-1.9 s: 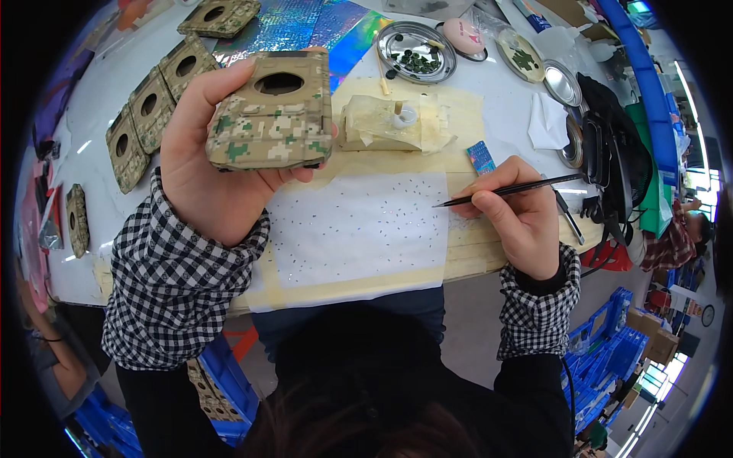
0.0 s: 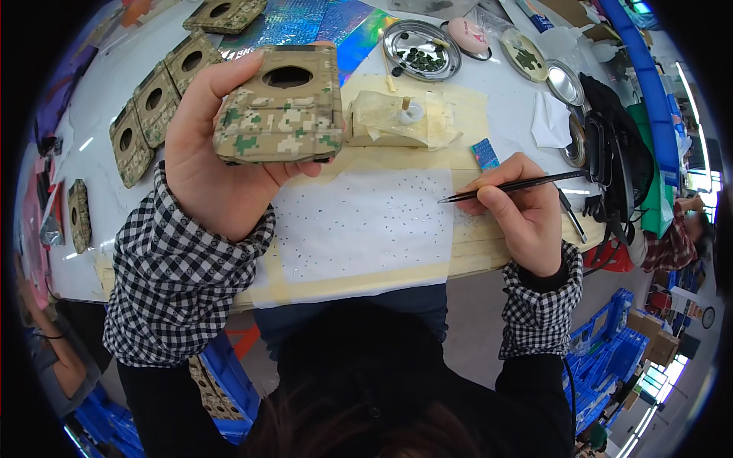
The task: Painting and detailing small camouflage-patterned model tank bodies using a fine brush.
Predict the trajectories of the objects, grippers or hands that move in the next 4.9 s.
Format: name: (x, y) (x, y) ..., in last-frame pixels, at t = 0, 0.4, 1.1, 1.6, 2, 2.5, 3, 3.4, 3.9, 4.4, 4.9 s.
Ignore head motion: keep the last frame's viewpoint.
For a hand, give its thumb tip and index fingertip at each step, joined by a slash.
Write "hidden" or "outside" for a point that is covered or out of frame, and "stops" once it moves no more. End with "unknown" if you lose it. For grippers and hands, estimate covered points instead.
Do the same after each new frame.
camouflage model tank body: (279, 105) (280, 105) (280, 105) (281, 105) (315, 92) (320, 128) (319, 124) (319, 121) (321, 121) (313, 121) (316, 116)
black fine-tipped tweezers: (513, 187) (513, 187) (512, 186) (517, 182) (555, 88) (511, 102) (508, 119) (506, 128) (502, 129) (491, 120) (495, 112)
right hand: (480, 190)/(478, 189) (480, 191)/(479, 190) (480, 189)/(479, 189) (491, 181)/(489, 181) (513, 81)/(498, 81) (437, 109)/(443, 104) (419, 126)/(434, 109) (399, 141)/(410, 119) (396, 149)/(406, 117) (399, 139)/(407, 112) (406, 125)/(409, 109)

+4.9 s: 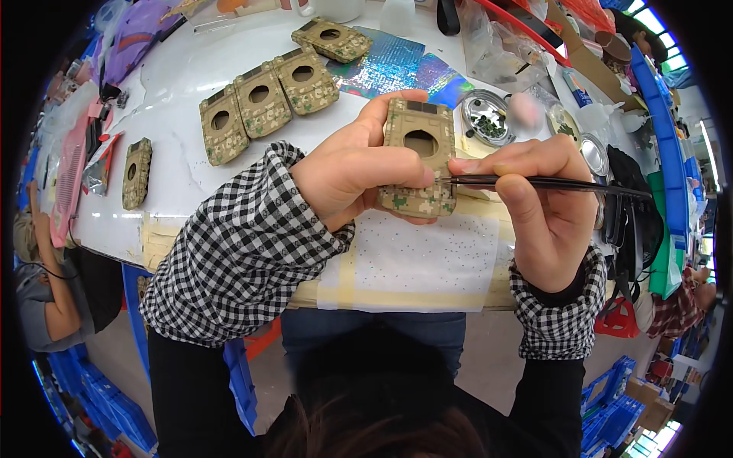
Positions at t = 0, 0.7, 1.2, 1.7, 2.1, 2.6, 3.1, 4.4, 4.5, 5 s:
right hand: (495, 183)/(496, 172) (496, 182)/(498, 169) (502, 179)/(501, 169) (502, 177)/(499, 168) (513, 172)/(504, 163) (494, 181)/(495, 170) (499, 178)/(497, 169) (501, 176)/(498, 167) unknown

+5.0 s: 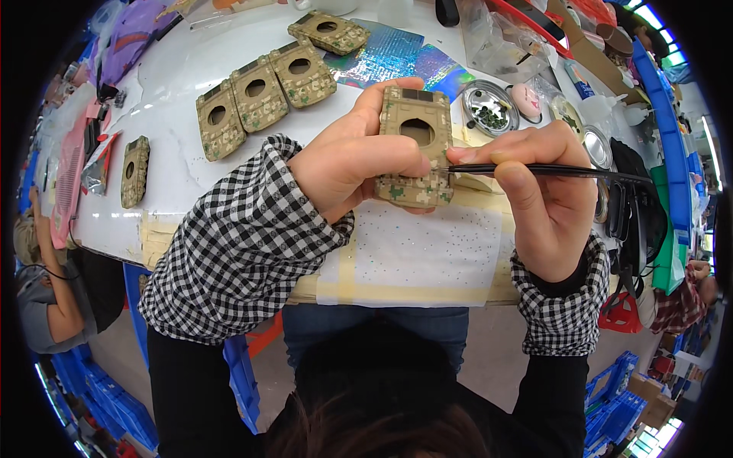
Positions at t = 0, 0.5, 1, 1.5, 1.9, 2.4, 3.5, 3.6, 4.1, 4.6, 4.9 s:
camouflage model tank body: (415, 148) (414, 148) (414, 149) (413, 146) (414, 147) (415, 147) (403, 130) (390, 113) (367, 115) (373, 112) (378, 120)
black fine-tipped tweezers: (546, 169) (547, 175) (547, 169) (547, 175) (547, 175) (546, 175) (583, 148) (592, 145) (557, 158) (552, 149) (557, 153)
left hand: (425, 161)/(423, 92) (423, 161)/(425, 92) (422, 163)/(424, 93) (420, 157)/(424, 95) (428, 162)/(421, 101) (426, 159)/(421, 101) (400, 113)/(412, 81) (391, 92)/(403, 69) (360, 82)/(390, 72) (369, 78)/(399, 70) (375, 88)/(403, 72)
right hand: (503, 167)/(499, 158) (500, 169)/(500, 160) (509, 166)/(501, 155) (489, 175)/(492, 160) (487, 174)/(492, 159) (487, 173)/(492, 158) (545, 132)/(543, 116) (551, 120)/(554, 109) (523, 117)/(541, 120) (526, 103)/(522, 106) (528, 110)/(529, 111)

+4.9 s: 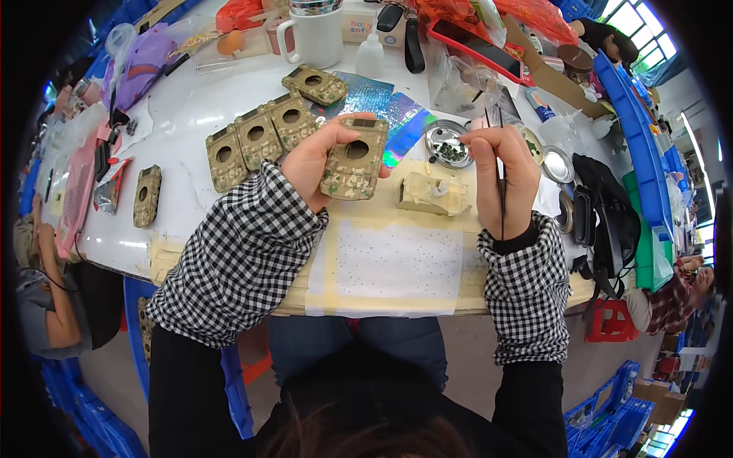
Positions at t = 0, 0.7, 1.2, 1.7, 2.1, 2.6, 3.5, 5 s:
camouflage model tank body: (355, 159) (358, 165) (355, 164) (370, 170) (365, 172) (367, 177) (381, 187) (372, 169)
black fine-tipped tweezers: (500, 172) (484, 183) (527, 176) (490, 192) (480, 202) (503, 182) (470, 192) (485, 197)
left hand: (351, 134)/(375, 119) (353, 138)/(378, 123) (349, 137)/(375, 123) (371, 158)/(379, 133) (366, 159)/(377, 134) (372, 168)/(379, 137) (384, 188)/(393, 143) (374, 160)/(382, 132)
right hand: (472, 140)/(474, 140) (451, 166)/(453, 153) (490, 153)/(498, 136) (455, 186)/(461, 171) (445, 198)/(450, 176) (464, 177)/(473, 161) (427, 180)/(424, 173) (450, 181)/(461, 161)

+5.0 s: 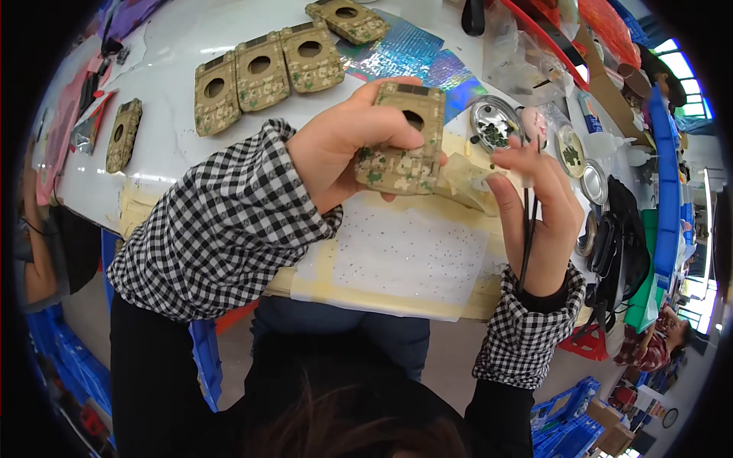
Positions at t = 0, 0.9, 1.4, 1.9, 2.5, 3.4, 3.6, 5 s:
camouflage model tank body: (402, 139) (398, 110) stops
black fine-tipped tweezers: (530, 212) (420, 251) (423, 247) (423, 247) (423, 248) (423, 247) hidden hidden
left hand: (411, 131)/(422, 93) (410, 89)/(422, 90) (414, 93)/(427, 91) stops
right hand: (494, 178)/(515, 159) (379, 261)/(369, 244) (380, 255)/(372, 242) unknown

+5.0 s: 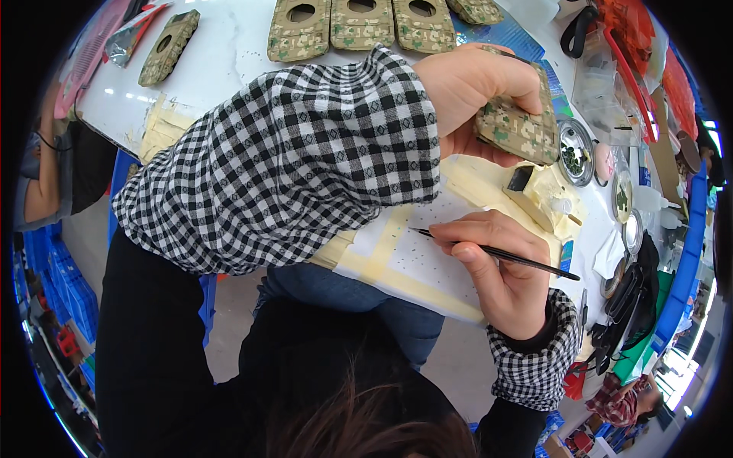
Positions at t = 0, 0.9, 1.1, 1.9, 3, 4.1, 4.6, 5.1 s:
camouflage model tank body: (518, 108) (516, 105) (511, 99) (505, 159) (511, 164) stops
black fine-tipped tweezers: hidden (504, 250) (531, 257) (644, 260) (635, 256) stops
left hand: (546, 96)/(546, 106) (543, 94)/(544, 103) (536, 92)/(529, 80) (521, 159)/(530, 127) (524, 172)/(534, 126) (516, 186)/(535, 130) (517, 181)/(538, 130) (519, 177)/(534, 130)

